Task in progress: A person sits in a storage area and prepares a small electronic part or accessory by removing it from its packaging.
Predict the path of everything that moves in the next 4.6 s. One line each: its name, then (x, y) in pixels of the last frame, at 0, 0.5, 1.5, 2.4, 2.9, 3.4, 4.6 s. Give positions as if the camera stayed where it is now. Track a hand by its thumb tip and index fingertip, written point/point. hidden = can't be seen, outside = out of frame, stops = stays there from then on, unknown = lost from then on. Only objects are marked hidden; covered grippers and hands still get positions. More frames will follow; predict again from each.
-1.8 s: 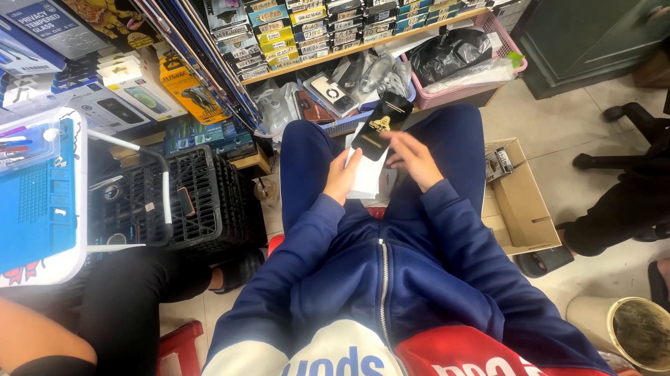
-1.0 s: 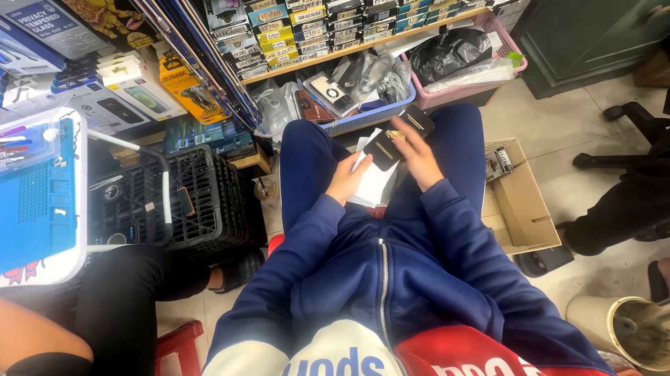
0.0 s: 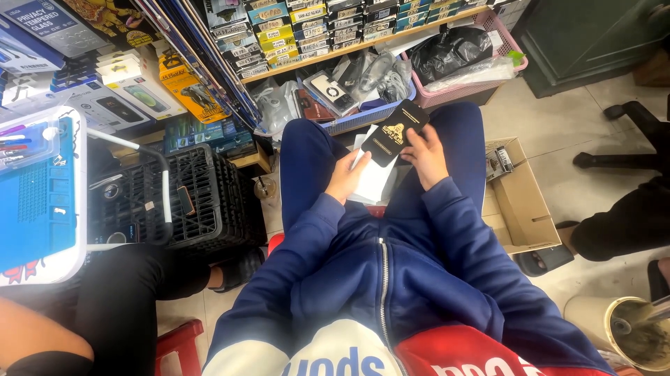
black screen protector with gold logo: (395, 133) (389, 143) (394, 136) (375, 177) (384, 169) (542, 165) hidden
left hand: (375, 153)/(374, 151) (377, 150)/(376, 154) (382, 156)/(381, 160) (376, 152)/(375, 155) (373, 152)/(377, 150) (364, 155)/(375, 152) (364, 164)/(373, 151)
right hand: (409, 130)/(415, 120) (399, 137)/(394, 143) (411, 133)/(418, 118) (385, 151)/(387, 142) (403, 143)/(406, 132) (574, 178)/(581, 172) (487, 130)/(485, 121)

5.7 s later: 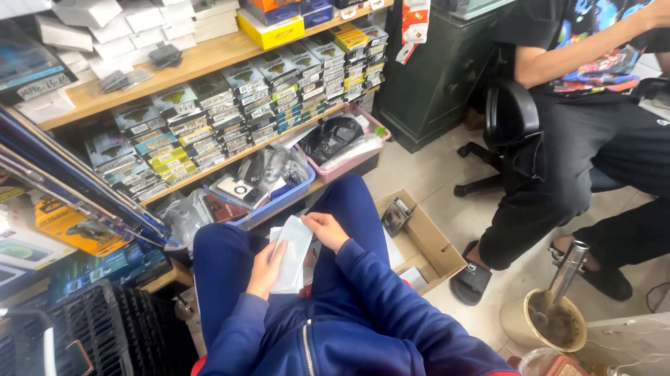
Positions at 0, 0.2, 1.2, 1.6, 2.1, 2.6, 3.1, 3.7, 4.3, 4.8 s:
black screen protector with gold logo: hidden hidden (303, 206) (294, 219) (290, 220) (292, 220) (293, 218) (288, 218) (282, 220) (275, 215)
left hand: (289, 240)/(288, 239) (291, 241)/(292, 240) (280, 239)/(288, 239) (285, 237)/(285, 237) (282, 238)/(287, 242) (283, 239)/(289, 247) (280, 238)/(287, 248) (277, 235)/(286, 244) (274, 233)/(282, 240) (267, 234)/(278, 240)
right hand: (302, 218)/(300, 226) (298, 222)/(298, 227) (319, 200)/(320, 210) (307, 213)/(310, 191) (299, 213)/(298, 195) (287, 222)/(281, 209) (284, 232)/(275, 222) (284, 229)/(278, 215) (289, 222)/(282, 208) (280, 249)/(271, 246)

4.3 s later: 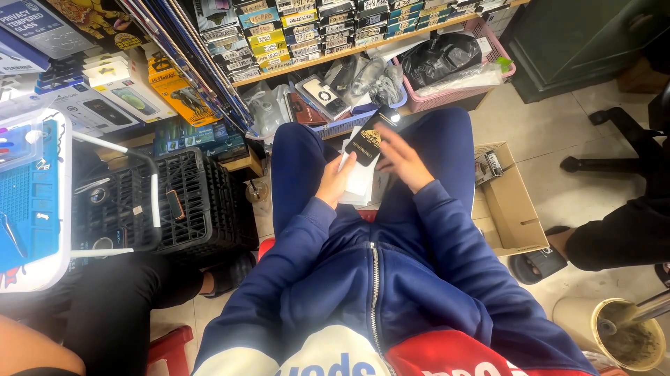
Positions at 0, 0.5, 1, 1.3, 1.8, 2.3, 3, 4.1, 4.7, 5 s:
left hand: (360, 149)/(365, 159) (354, 148)/(361, 158) (365, 151)/(369, 164) (362, 151)/(368, 162) (366, 159)/(370, 165) (372, 155)/(372, 157) (362, 157)/(366, 161) (349, 152)/(356, 153) (358, 156)/(365, 157) (356, 156)/(362, 161)
right hand: (380, 141)/(375, 125) (363, 167)/(353, 161) (386, 139)/(393, 116) (368, 155)/(360, 139) (363, 165)/(355, 150) (375, 149)/(370, 134) (362, 164)/(353, 149) (370, 165)/(354, 150) (399, 133)/(404, 111) (371, 160)/(359, 143)

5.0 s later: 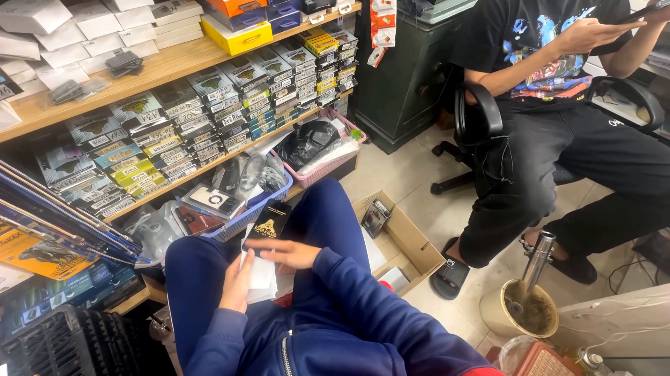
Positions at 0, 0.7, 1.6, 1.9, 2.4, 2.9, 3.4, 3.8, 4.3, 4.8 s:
right hand: (263, 251)/(249, 238) (263, 258)/(246, 246) (277, 222)/(273, 203) (263, 254)/(248, 243) (274, 227)/(275, 203) (280, 219)/(285, 197) (268, 236)/(258, 218) (262, 256)/(247, 243) (274, 226)/(273, 205) (278, 224)/(279, 201)

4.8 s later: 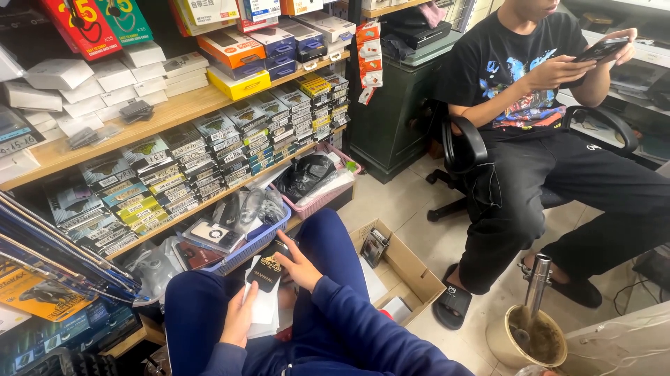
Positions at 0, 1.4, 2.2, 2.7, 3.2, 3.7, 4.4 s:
black screen protector with gold logo: (272, 262) (297, 241) (300, 242) stops
stack of white sleeves: (263, 307) (286, 282) (286, 282) (287, 283) stops
left hand: (255, 283)/(266, 280) (281, 259)/(291, 259) (283, 260)/(291, 260) (283, 261)/(291, 265) (286, 261)/(295, 263) (287, 261)/(296, 261) (294, 266)/(300, 266)
right hand: (277, 253)/(278, 231) (303, 243)/(304, 221) (298, 247)/(294, 231) (292, 260)/(279, 253) (292, 266)/(281, 255) (308, 245)/(305, 228) (311, 243)/(308, 243)

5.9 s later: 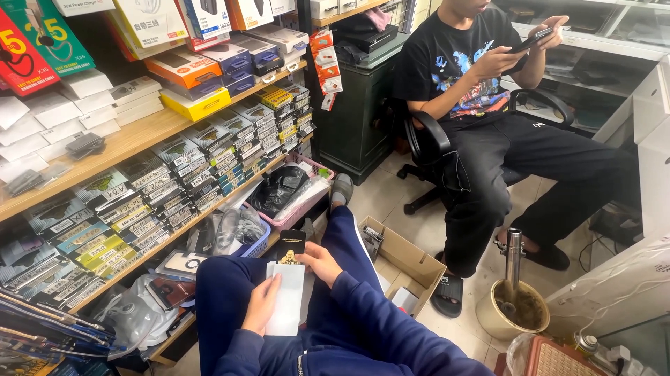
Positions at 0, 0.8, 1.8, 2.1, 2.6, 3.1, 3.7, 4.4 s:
black screen protector with gold logo: (290, 256) (285, 288) (404, 306) hidden hidden hidden hidden hidden
open cardboard box: (399, 269) (399, 269) (399, 269) (410, 273) (417, 283) (419, 283) (401, 276) (405, 277)
right hand: (296, 256)/(291, 251) (293, 266)/(290, 253) (403, 325)/(405, 305) (404, 331)/(404, 319) (428, 333)/(432, 330) (435, 341)/(459, 328) (415, 295)/(419, 280) (291, 267)/(290, 261)

